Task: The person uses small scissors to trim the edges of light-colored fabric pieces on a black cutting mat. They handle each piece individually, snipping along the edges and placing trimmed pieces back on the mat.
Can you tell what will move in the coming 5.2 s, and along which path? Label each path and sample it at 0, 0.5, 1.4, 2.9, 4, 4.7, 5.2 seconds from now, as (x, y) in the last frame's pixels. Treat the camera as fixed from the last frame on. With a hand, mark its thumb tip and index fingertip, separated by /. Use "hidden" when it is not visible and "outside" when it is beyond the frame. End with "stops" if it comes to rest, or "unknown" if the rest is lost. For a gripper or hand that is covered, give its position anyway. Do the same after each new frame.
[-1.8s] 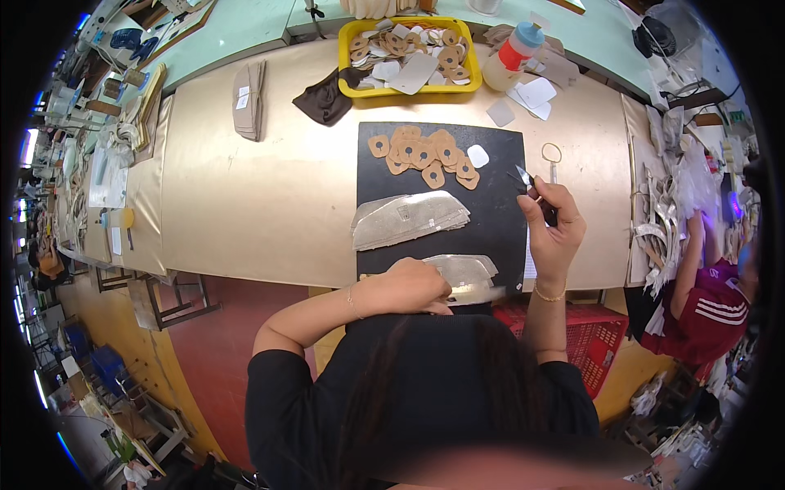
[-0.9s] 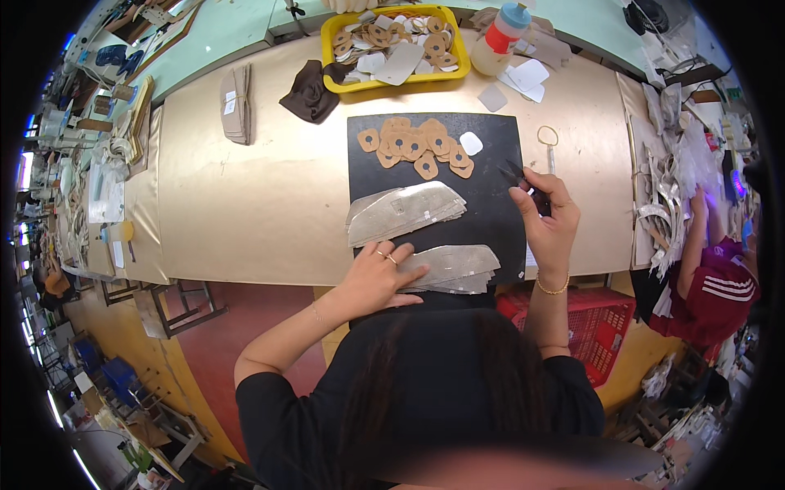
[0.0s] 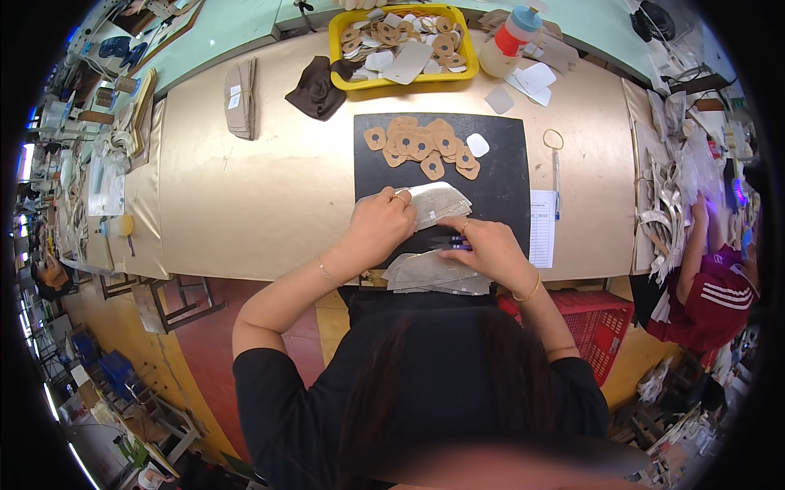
small black thread snips: (454, 243) (446, 249) (445, 242) (460, 207) (461, 201) (466, 197) (463, 206)
beige fabric piece with cutout: (421, 202) (421, 202) (424, 197) (428, 183) (430, 180) (434, 183) (436, 194)
left hand: (410, 222)/(403, 216) (408, 224)/(401, 218) (410, 219)/(404, 213) (408, 179)/(412, 188) (412, 179)/(414, 186) (412, 193)/(407, 197) (413, 198)/(406, 207)
right hand: (441, 256)/(441, 218) (437, 262)/(429, 224) (435, 257)/(429, 227) (455, 221)/(464, 201) (457, 212)/(465, 197) (462, 210)/(472, 191) (465, 219)/(475, 205)

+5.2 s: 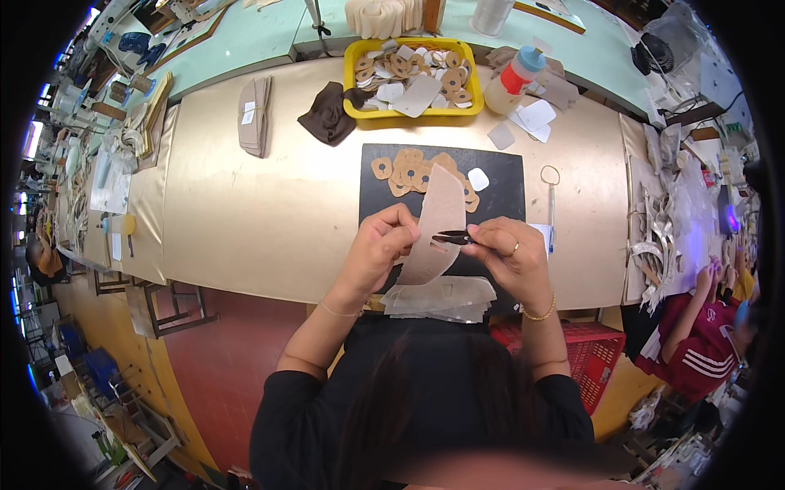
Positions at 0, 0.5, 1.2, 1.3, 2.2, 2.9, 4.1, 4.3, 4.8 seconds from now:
small black thread snips: (462, 238) (458, 239) (459, 237) (459, 240) (468, 225) (467, 227) (540, 221) (525, 223) (499, 222)
beige fabric piece with cutout: (438, 225) (430, 223) (425, 218) (428, 219) (417, 183) (421, 189) (445, 291) stops
left hand: (416, 228)/(409, 236) (412, 230)/(404, 238) (414, 229)/(408, 237) (415, 230)/(409, 238) (421, 221)/(430, 209) (425, 227)/(434, 216) (430, 310)/(424, 297) (432, 257)/(422, 240) (427, 253)/(419, 243)
right hand: (463, 250)/(473, 237) (462, 250)/(474, 239) (463, 247)/(475, 237) (465, 249)/(478, 239) (456, 237)/(469, 214) (461, 236)/(469, 221) (527, 226)/(539, 213) (510, 226)/(521, 211) (487, 226)/(492, 206)

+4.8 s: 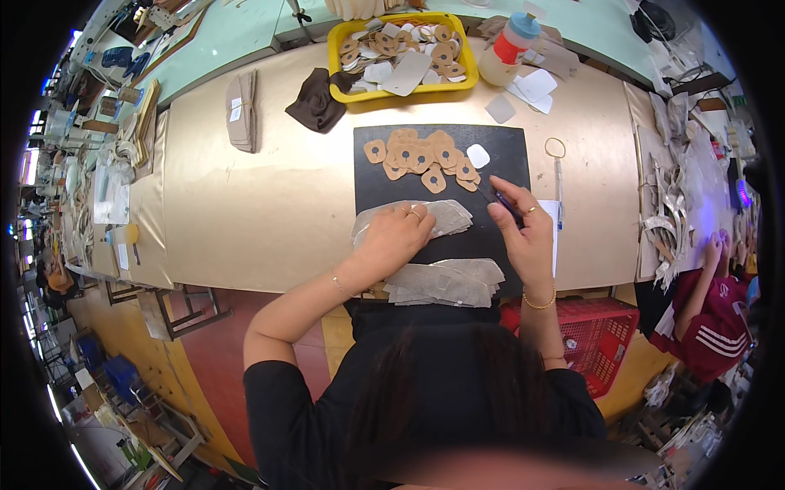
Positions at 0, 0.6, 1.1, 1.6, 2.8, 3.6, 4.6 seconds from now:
small black thread snips: (502, 201) (467, 203) (451, 228) (450, 230) (459, 212) (465, 217) (509, 209)
beige fabric piece with cutout: (423, 218) (362, 199) (414, 197) (425, 197) (414, 173) (414, 183) (434, 199)
left hand: (430, 236)/(420, 227) (332, 186)/(340, 186) (388, 187)/(394, 185) (401, 190)/(401, 184) (383, 185)/(394, 186) (403, 195)/(406, 181) (405, 205)/(416, 182)
right hand: (488, 206)/(494, 184) (454, 212)/(462, 189) (441, 243)/(462, 220) (441, 243)/(462, 233) (446, 224)/(470, 216) (453, 227)/(475, 220) (494, 220)/(513, 210)

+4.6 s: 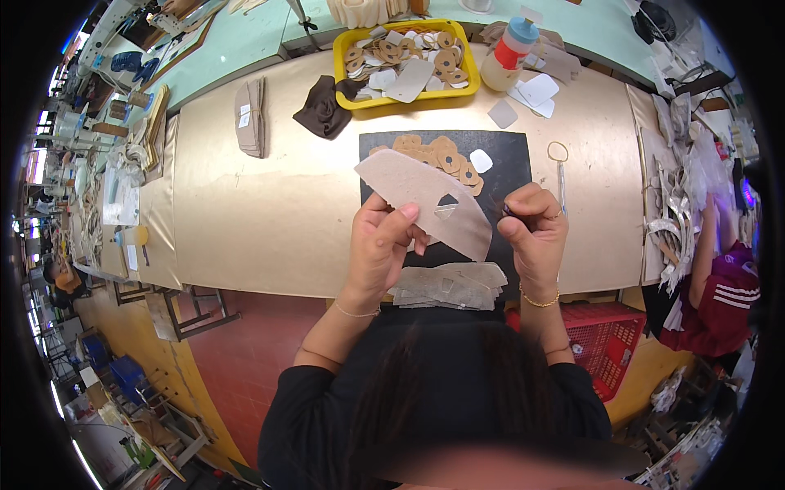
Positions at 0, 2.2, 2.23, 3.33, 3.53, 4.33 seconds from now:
small black thread snips: (508, 212) (469, 262) (470, 263) (483, 240) (484, 240) (584, 229)
beige fabric piece with cutout: (427, 200) (439, 264) (440, 264) (428, 211) (430, 211) (403, 230)
left hand: (407, 208)/(418, 187) (426, 253)/(457, 236) (426, 254)/(458, 236) (423, 221)/(423, 188) (423, 220)/(422, 188) (395, 242)/(397, 223)
right hand: (494, 223)/(512, 213) (471, 280)/(496, 262) (472, 280)/(495, 263) (475, 259)/(498, 241) (477, 258)/(501, 243) (599, 250)/(568, 223)

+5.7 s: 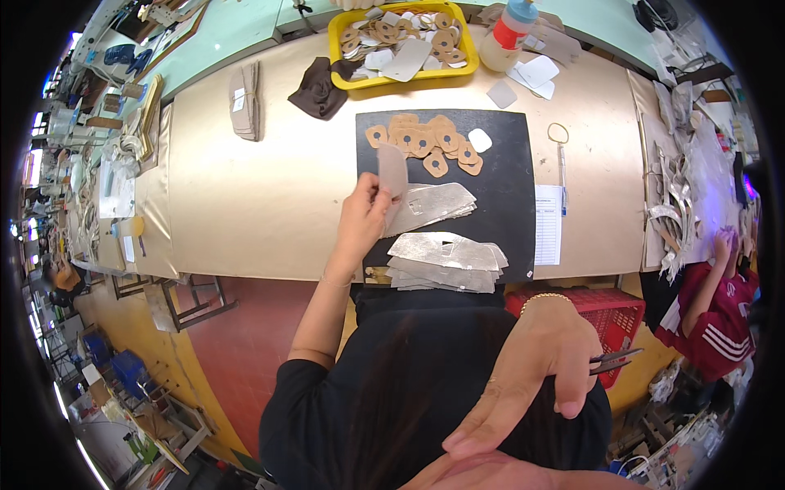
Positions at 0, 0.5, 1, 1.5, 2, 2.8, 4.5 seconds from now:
small black thread snips: (610, 360) (459, 218) (462, 205) (455, 212) (458, 214) (454, 218) (482, 208)
beige fabric piece with cutout: (392, 184) (390, 167) (422, 198) (426, 207) (429, 208) (429, 211) (432, 193)
left hand: (387, 186)/(388, 189) (377, 181)/(382, 170) (404, 191)/(398, 191) (403, 197)/(399, 197) (416, 194)/(409, 199) (419, 199)/(412, 205) (416, 193)/(421, 178)
right hand: (556, 407)/(512, 433) (437, 248)/(466, 194) (463, 223)/(471, 197) (459, 224)/(467, 207) (463, 226)/(469, 207) (460, 228)/(470, 214) (478, 226)/(480, 189)

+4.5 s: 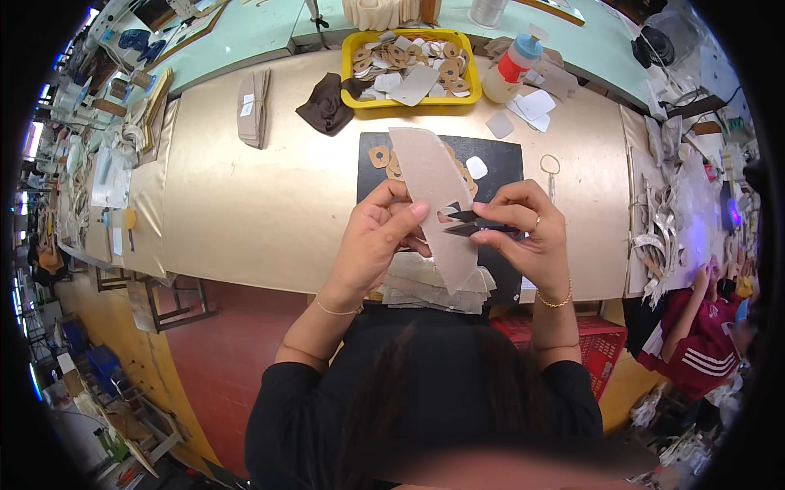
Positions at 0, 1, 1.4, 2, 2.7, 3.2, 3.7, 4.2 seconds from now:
small black thread snips: (478, 223) (484, 215) (539, 209) (520, 217) (465, 223) (468, 226) (470, 222) (472, 217)
beige fabric piece with cutout: (438, 203) (441, 194) (448, 259) (468, 264) stops
beige fabric piece with cutout: hidden hidden (412, 221) (414, 214) (432, 197) (441, 206) (443, 203) (441, 216)
left hand: (419, 205)/(423, 192) (417, 201)/(418, 187) (443, 291)/(439, 280) (421, 229)/(418, 222) (404, 186)/(410, 189) (413, 188)/(418, 189) (417, 189)/(421, 192) (416, 195)/(415, 200)
right hand: (474, 240)/(478, 206) (483, 225)/(490, 205) (518, 215)/(531, 196) (501, 225)/(511, 203) (458, 237)/(464, 209) (462, 238)/(469, 217) (464, 234)/(473, 212) (468, 231)/(476, 206)

